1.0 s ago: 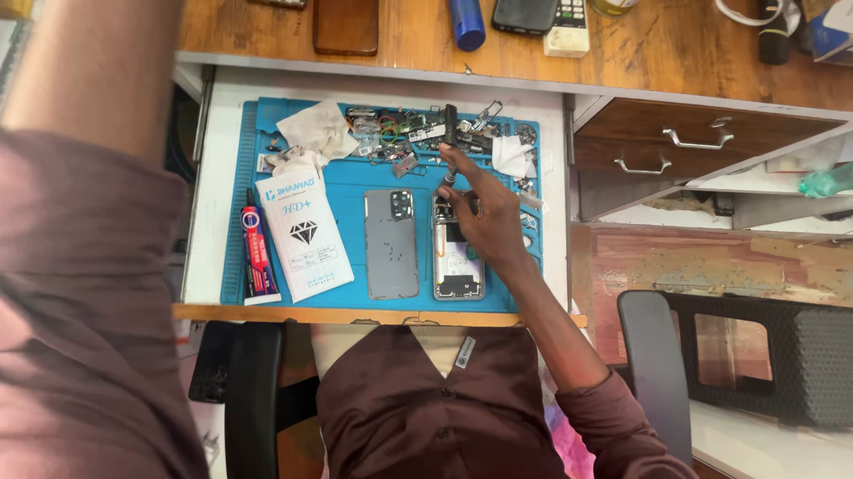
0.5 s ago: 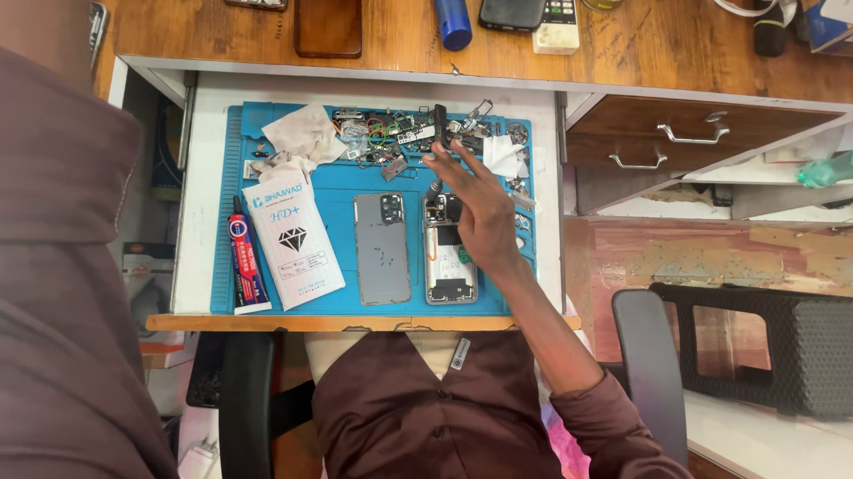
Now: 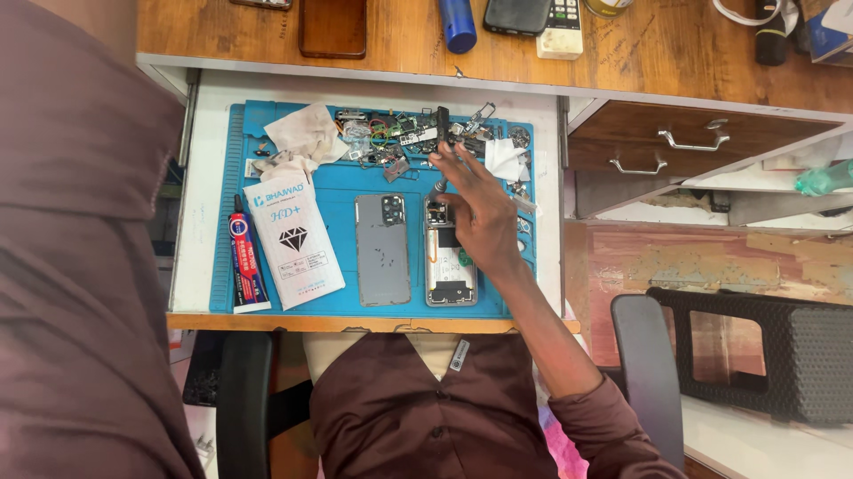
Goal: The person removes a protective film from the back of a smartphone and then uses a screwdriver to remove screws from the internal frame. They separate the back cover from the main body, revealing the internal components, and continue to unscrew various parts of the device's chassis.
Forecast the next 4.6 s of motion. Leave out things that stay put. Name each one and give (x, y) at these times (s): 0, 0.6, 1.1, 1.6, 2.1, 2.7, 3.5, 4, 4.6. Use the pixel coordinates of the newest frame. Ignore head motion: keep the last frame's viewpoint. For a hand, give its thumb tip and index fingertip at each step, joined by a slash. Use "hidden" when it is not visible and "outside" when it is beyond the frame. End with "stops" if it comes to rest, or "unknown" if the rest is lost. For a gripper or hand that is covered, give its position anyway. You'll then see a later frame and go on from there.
small silver precision screwdriver: (441, 185) (474, 163) (452, 180) (525, 247) (513, 261) (517, 257) (511, 242) (530, 222) (410, 166)
right hand: (458, 194)/(435, 155) (462, 174)/(496, 124) (450, 190)/(481, 136) (486, 281)/(497, 216) (473, 319)/(487, 235) (479, 299)/(494, 228) (468, 298)/(495, 201) (513, 214)/(521, 185) (388, 178)/(390, 160)

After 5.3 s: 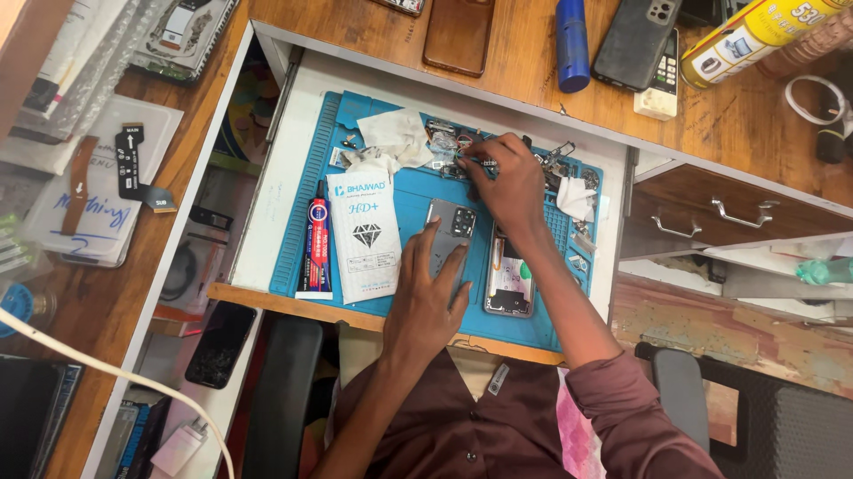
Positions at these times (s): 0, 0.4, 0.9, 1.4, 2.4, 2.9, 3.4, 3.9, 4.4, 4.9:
small silver precision screwdriver: (486, 164) (489, 167) hidden hidden (659, 268) (668, 268) (659, 270) (662, 270) (659, 267) (672, 264)
left hand: (468, 286)/(462, 246) (407, 254)/(389, 217) (387, 262)/(380, 225) (407, 263)/(403, 237) (489, 196)/(476, 178) (474, 196)/(474, 178) (476, 193)/(483, 188) (479, 198)/(482, 183) (473, 179)/(490, 158) (512, 179)/(517, 173)
right hand: (462, 162)/(472, 151) (462, 166)/(472, 157) (396, 232)/(398, 225) (499, 202)/(499, 192) (638, 247)/(648, 251) (643, 247)/(652, 250) (635, 250)/(643, 252) (639, 251)/(646, 251) (635, 251)/(644, 250) (640, 238)/(645, 228)

